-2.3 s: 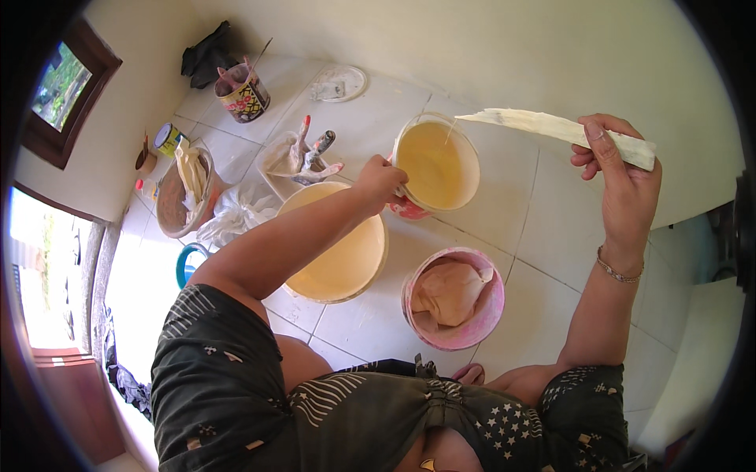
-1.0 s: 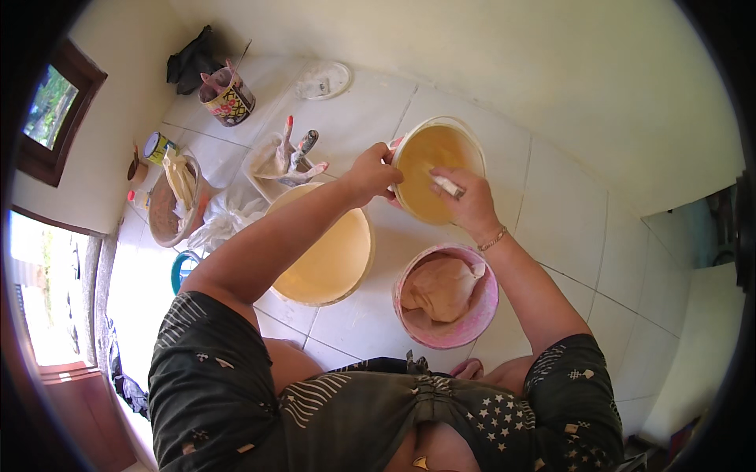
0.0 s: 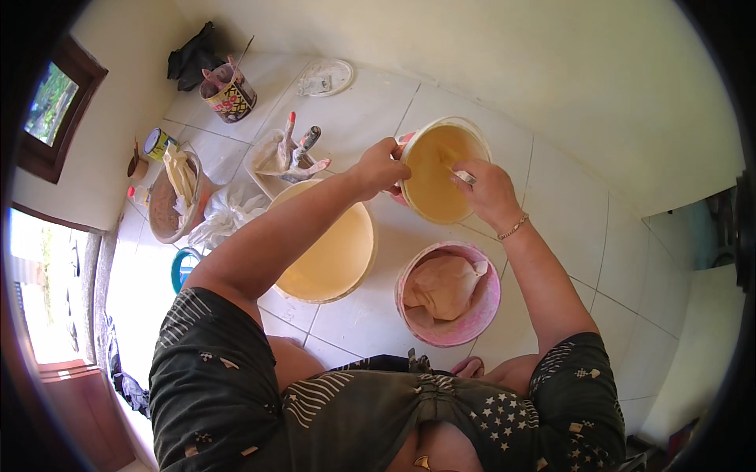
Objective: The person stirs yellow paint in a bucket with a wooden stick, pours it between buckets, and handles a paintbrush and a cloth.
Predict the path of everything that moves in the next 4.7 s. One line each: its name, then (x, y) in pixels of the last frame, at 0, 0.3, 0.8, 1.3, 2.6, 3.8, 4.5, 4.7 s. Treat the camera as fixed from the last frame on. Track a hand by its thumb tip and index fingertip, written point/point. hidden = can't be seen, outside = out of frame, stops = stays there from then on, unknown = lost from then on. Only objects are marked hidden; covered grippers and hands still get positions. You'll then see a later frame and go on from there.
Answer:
wooden stirring stick: (457, 171) (450, 178) (451, 173) (459, 164) (462, 166) (465, 194) (458, 155) (379, 134)
small white paint bucket with red label: (443, 171) (442, 166) (444, 171) (446, 173) (439, 163) (418, 168) stops
left hand: (410, 174)/(404, 161) (410, 172)/(402, 160) (412, 174)/(404, 162) (414, 175)/(407, 162) (409, 170)/(400, 159) (369, 126)/(358, 116) (236, 262)/(249, 253) (277, 296)/(289, 284)
right hand: (458, 177)/(459, 167) (438, 179)/(439, 176) (443, 174)/(448, 169) (448, 167)/(455, 161) (455, 167)/(463, 167) (482, 189)/(488, 186) (502, 134)/(504, 139) (472, 87)/(472, 94)

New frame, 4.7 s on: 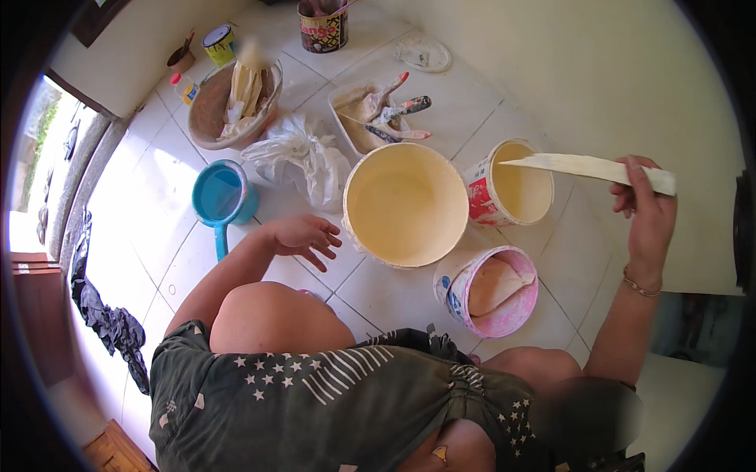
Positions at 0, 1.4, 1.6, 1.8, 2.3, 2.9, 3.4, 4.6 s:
wooden stirring stick: (586, 168) (416, 185) (420, 184) (434, 169) stops
white plastic bag: (302, 160) (302, 160) (302, 160) (302, 160) (311, 152) (311, 128) (300, 132) (304, 140)
left hand: (328, 245)/(336, 236) (342, 247)/(350, 242) (325, 232)/(319, 223) (330, 210)/(302, 171) (307, 153)/(297, 125) (341, 147)/(292, 114) (323, 139)/(322, 119) (220, 114)/(221, 117)
right hand: (618, 161)/(610, 162) (410, 190)/(417, 182) (427, 180)/(437, 174) (437, 166)/(459, 151) (461, 144)/(494, 115) (472, 168)/(485, 133) (474, 182)/(484, 156) (563, 190)/(563, 174)

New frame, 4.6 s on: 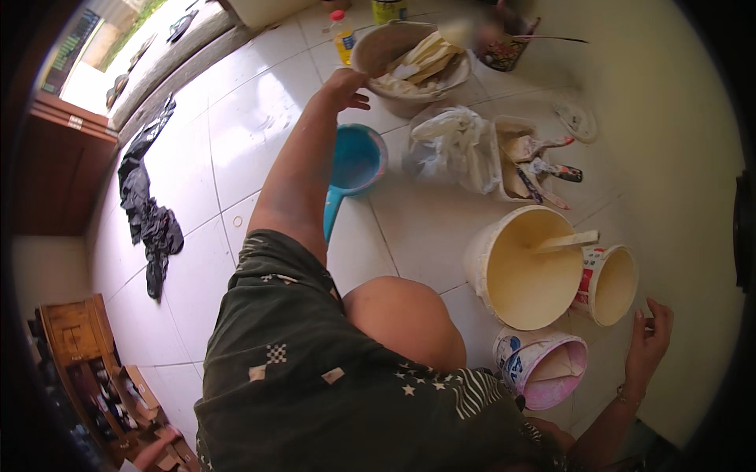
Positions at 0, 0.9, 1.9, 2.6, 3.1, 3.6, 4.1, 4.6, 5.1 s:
paintbrush with red-tipped handle: (535, 146) (535, 146) (535, 146) (535, 146) (536, 149) (560, 140) (537, 150) (577, 154) (600, 177)
left hand: (371, 76)/(367, 79) (237, 134)/(212, 130) (299, 109)/(280, 89) (301, 114)/(290, 91) (322, 111)/(311, 87) (346, 82)/(335, 84) (340, 87)/(344, 83) (361, 101)/(359, 83) (373, 108)/(373, 93)
right hand: (643, 313)/(650, 300) (592, 161)/(593, 151) (538, 203)/(543, 201) (566, 182)/(569, 176) (555, 151)/(558, 149) (588, 141)/(585, 146) (563, 148)/(562, 151) (611, 166)/(604, 160) (631, 228)/(626, 201)

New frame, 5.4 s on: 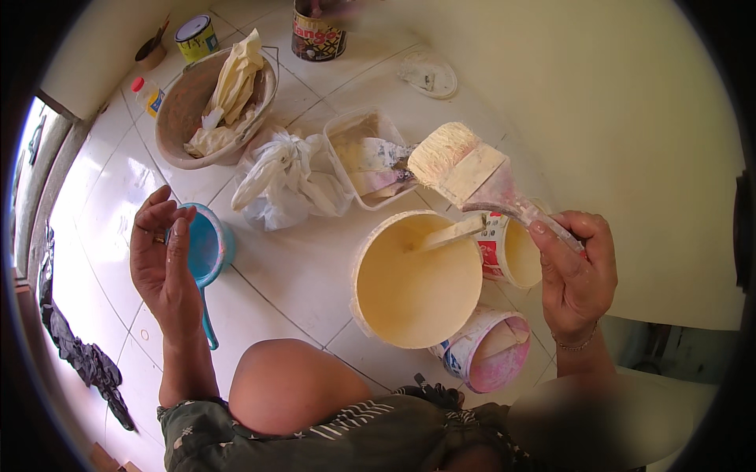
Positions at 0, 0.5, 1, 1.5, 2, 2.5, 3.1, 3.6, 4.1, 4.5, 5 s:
paintbrush with red-tipped handle: (494, 186) (539, 217) (458, 154) (413, 141) (383, 133) stops
grey-brown plastic pail: (216, 109) (216, 109) (216, 109) (216, 109) (216, 109) (216, 109) (216, 109) (216, 109) (216, 109) (227, 103) (293, 98)
knotted yellow paint-covered plastic bag: (236, 78) (236, 78) (236, 78) (236, 78) (236, 78) (236, 78) (236, 78) (236, 78) (236, 78) (244, 79) (360, 24)
left hand: (179, 223)/(176, 204) (198, 247)/(195, 231) (189, 257)/(193, 239) (242, 262)/(236, 250) (255, 245)/(253, 234) (317, 277)/(317, 272) (256, 250)/(264, 250) (148, 197)/(152, 188) (174, 134)/(174, 143) (186, 137)/(188, 129) (211, 194)/(212, 157)
right hand: (541, 251)/(537, 228) (582, 273)/(585, 256) (502, 144)/(493, 153) (446, 122)/(439, 129) (433, 119)/(443, 109) (523, 230)/(525, 223) (529, 275)/(531, 258) (542, 393)/(563, 345) unknown

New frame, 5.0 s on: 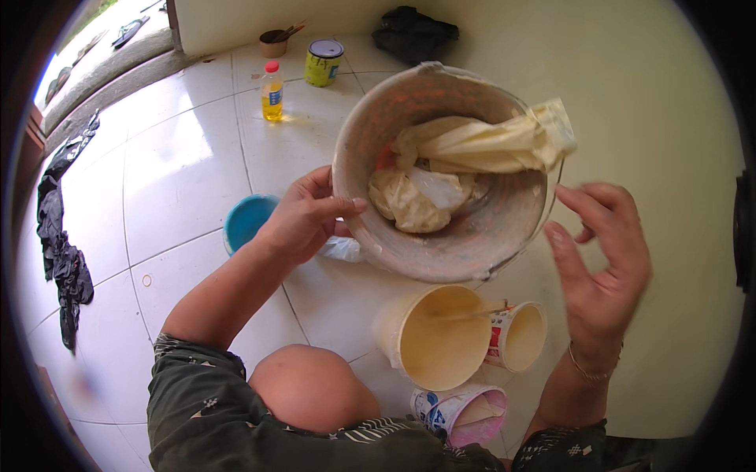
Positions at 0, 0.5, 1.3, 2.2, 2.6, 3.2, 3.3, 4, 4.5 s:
grey-brown plastic pail: (444, 172) (500, 231) (474, 191) (335, 130) stops
knotted yellow paint-covered plastic bag: (490, 142) (548, 206) (574, 201) (583, 223) (539, 211) (490, 279) (497, 284) (496, 313) (489, 306)
left hand: (358, 203)/(361, 176) (445, 251)/(437, 236) (413, 226)/(406, 209) (323, 155)/(318, 157) (469, 227)/(482, 165) (543, 244)/(530, 252) (545, 248)/(533, 259) (526, 317)/(524, 306) (546, 293)/(537, 290)
right hand: (552, 230)/(564, 192) (570, 206)/(571, 206) (623, 204)/(613, 209) (605, 191)/(593, 196) (569, 193)/(563, 204) (554, 293)/(545, 282) (543, 298)/(534, 283) (546, 327)/(542, 323) (526, 313)/(524, 303)

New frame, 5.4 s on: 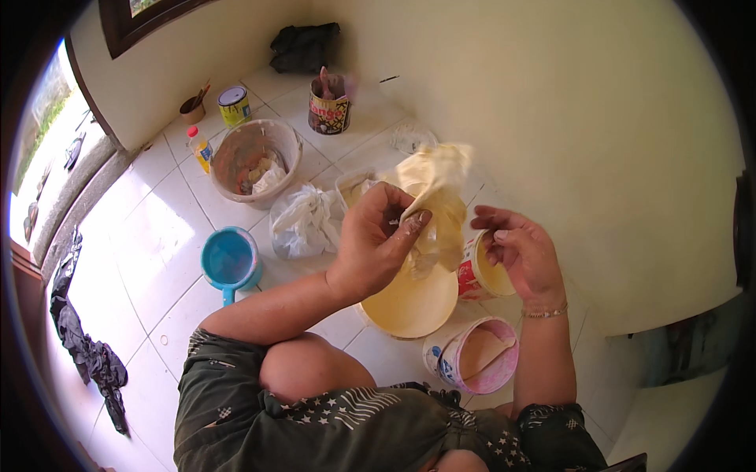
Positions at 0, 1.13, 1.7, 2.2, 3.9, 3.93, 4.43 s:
knotted yellow paint-covered plastic bag: (435, 201) (461, 199) (280, 86) (277, 160) stops
left hand: (429, 222)/(418, 213) (391, 257)/(356, 151) (124, 209)/(132, 198) (190, 242)/(191, 251) (191, 225)/(162, 223) (192, 222)/(162, 220) (259, 206)/(263, 198)
right hand: (495, 222)/(482, 209) (549, 119)/(531, 111) (286, 5)/(287, 14) (308, 156)/(314, 156) (482, 208)/(480, 199) (497, 214)/(494, 206) (513, 381)/(505, 378)

